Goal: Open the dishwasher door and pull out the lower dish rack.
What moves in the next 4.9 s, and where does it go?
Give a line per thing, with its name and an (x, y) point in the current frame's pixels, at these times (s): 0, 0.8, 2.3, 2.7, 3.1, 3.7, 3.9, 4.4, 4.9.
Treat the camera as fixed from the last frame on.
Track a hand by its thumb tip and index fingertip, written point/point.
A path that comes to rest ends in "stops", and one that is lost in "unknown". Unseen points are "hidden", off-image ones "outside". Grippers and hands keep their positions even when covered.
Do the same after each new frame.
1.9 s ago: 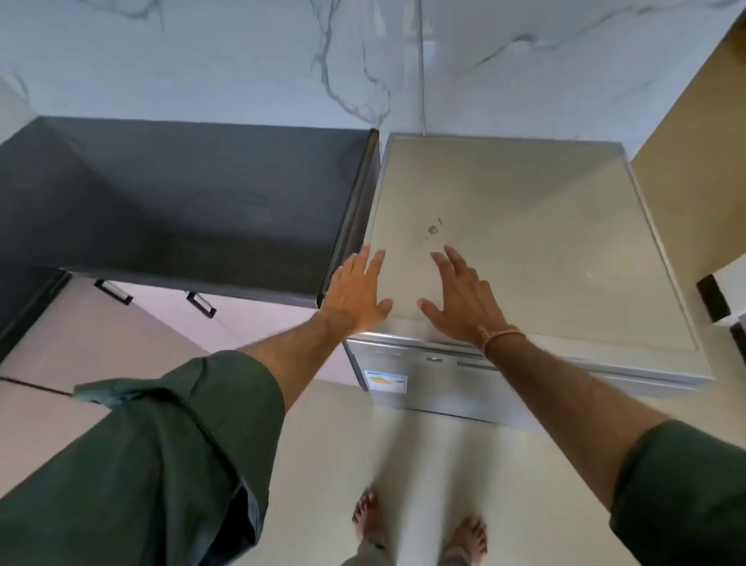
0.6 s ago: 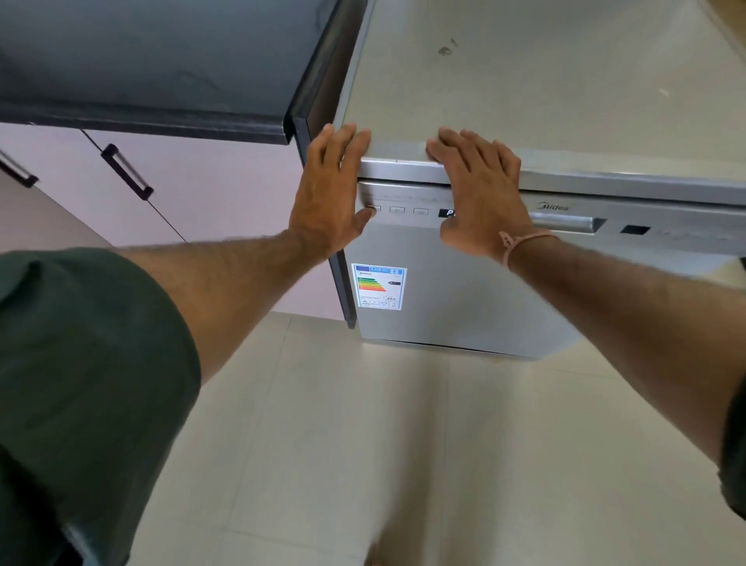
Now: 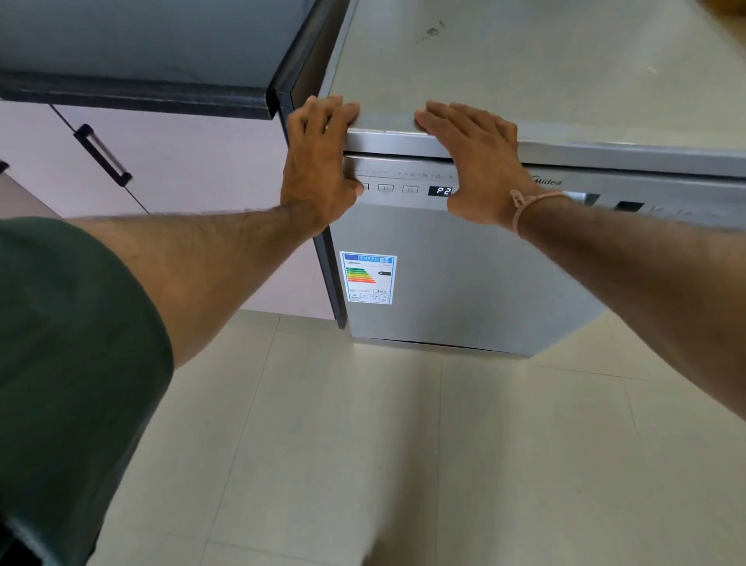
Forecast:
left hand: (371, 176)/(351, 113) (379, 135)/(359, 89) outside outside outside outside outside (505, 147)/(488, 151) (467, 195)/(490, 193)
right hand: (446, 194)/(426, 114) (443, 121)/(426, 73) outside outside outside outside outside (575, 155)/(578, 140) (559, 210)/(543, 191)

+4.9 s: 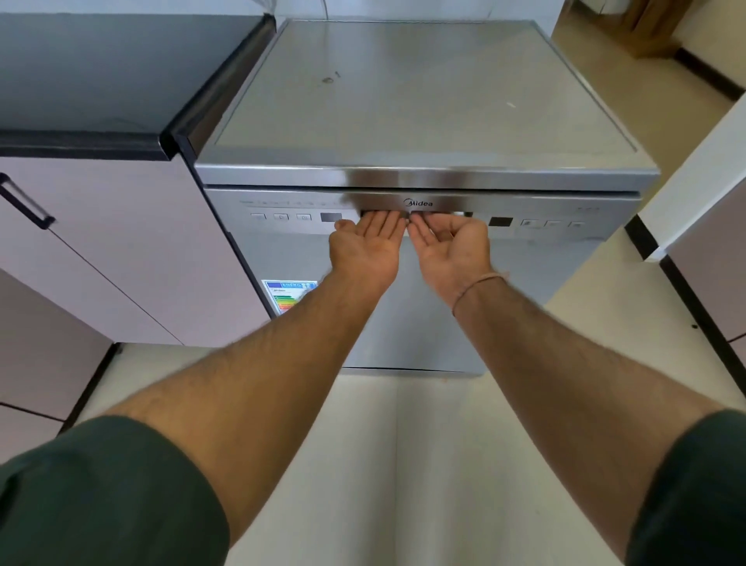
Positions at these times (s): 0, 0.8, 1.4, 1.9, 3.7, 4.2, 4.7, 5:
silver dishwasher door: (414, 280) (422, 320) (418, 396) (408, 459) (400, 460) (400, 457) (398, 462) (397, 464)
left hand: (351, 219)/(380, 216) (358, 347)/(385, 326) (347, 504)/(379, 493) outside outside unknown
right hand: (431, 228)/(419, 212) (432, 343)/(429, 333) (427, 529)/(431, 501) outside/(411, 555) outside outside outside outside

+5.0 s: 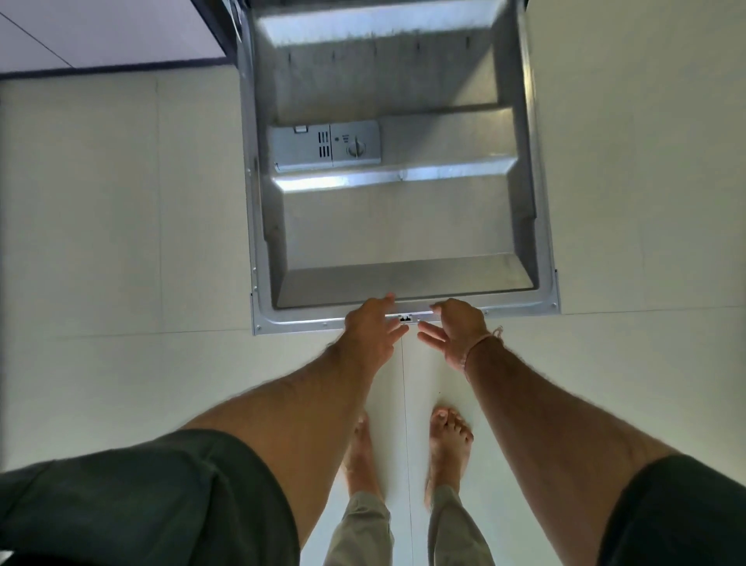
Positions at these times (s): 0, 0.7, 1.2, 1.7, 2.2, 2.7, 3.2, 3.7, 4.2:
wire dish rack with cutlery basket: outside outside outside outside outside outside outside outside (393, 65)
left hand: (402, 298)/(400, 300) (367, 178)/(332, 182) outside outside outside outside (338, 23)/outside (350, 121)/(351, 98) (354, 227)/(358, 201)
right hand: (434, 309)/(428, 301) (427, 181)/(434, 159) outside outside outside outside (450, 21)/outside (457, 125)/(442, 93) (465, 238)/(455, 188)

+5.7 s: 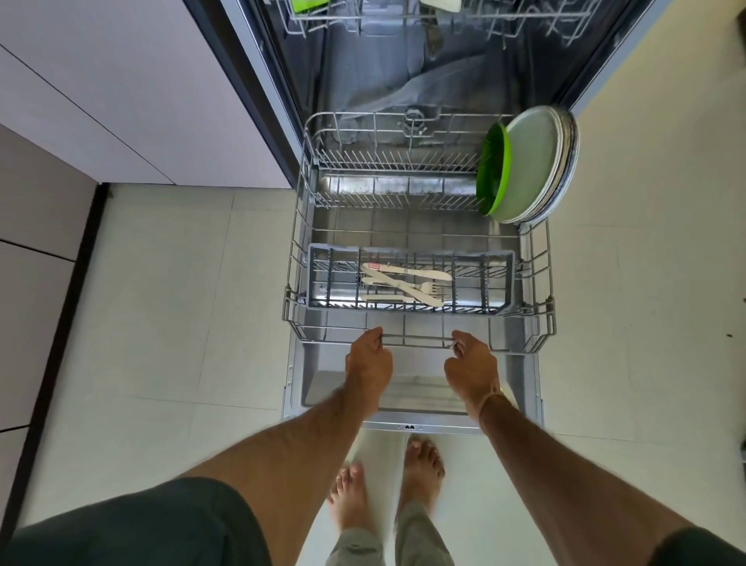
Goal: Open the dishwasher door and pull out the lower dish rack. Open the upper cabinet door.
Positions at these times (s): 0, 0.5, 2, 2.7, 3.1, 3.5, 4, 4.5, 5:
left hand: (385, 353)/(379, 329) (382, 303)/(367, 282) unknown
right hand: (453, 373)/(454, 335) (459, 316)/(464, 278) unknown

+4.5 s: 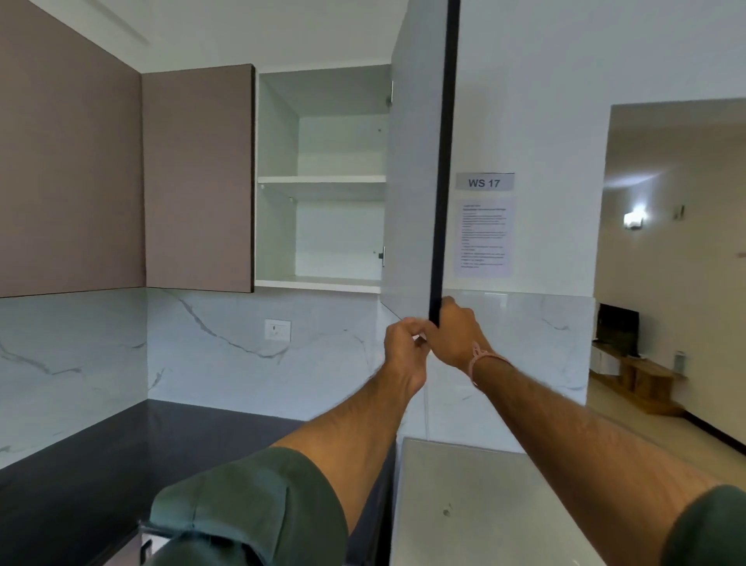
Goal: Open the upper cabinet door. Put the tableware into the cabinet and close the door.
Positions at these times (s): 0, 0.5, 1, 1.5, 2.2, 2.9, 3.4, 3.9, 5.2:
brown cabinet door with paper drawing: (417, 152) (410, 175) hidden hidden hidden hidden hidden hidden (488, 192)
bunch of steel cutlery: outside outside outside outside outside outside outside outside (287, 326)
left hand: (428, 331)/(437, 327) (401, 324)/(407, 322) (453, 525)/(453, 522) outside outside outside outside outside (277, 327)/(272, 333)
right hand: (423, 324)/(435, 314) (403, 324)/(417, 317) (472, 527)/(478, 516) outside outside outside outside outside (292, 325)/(299, 321)

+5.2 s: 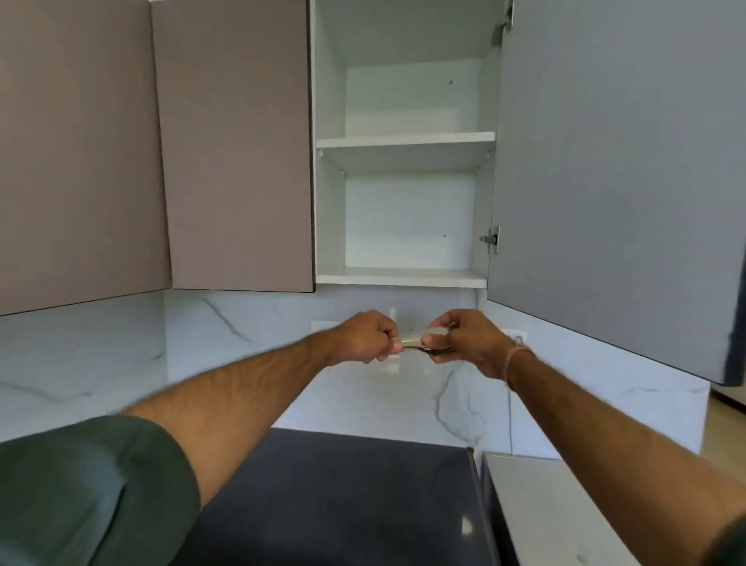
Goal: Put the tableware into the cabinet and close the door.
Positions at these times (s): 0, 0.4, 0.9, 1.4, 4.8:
bunch of steel cutlery: (414, 343) (414, 278) (423, 267) (434, 270) (437, 272)
left hand: (399, 345)/(393, 355) (403, 281)/(398, 285) (416, 266)/(408, 269) (432, 269)/(428, 271) (431, 262)/(426, 266)
right hand: (424, 342)/(430, 335) (423, 277)/(427, 277) (434, 263)/(436, 264) (450, 270)/(454, 269) (444, 258)/(458, 256)

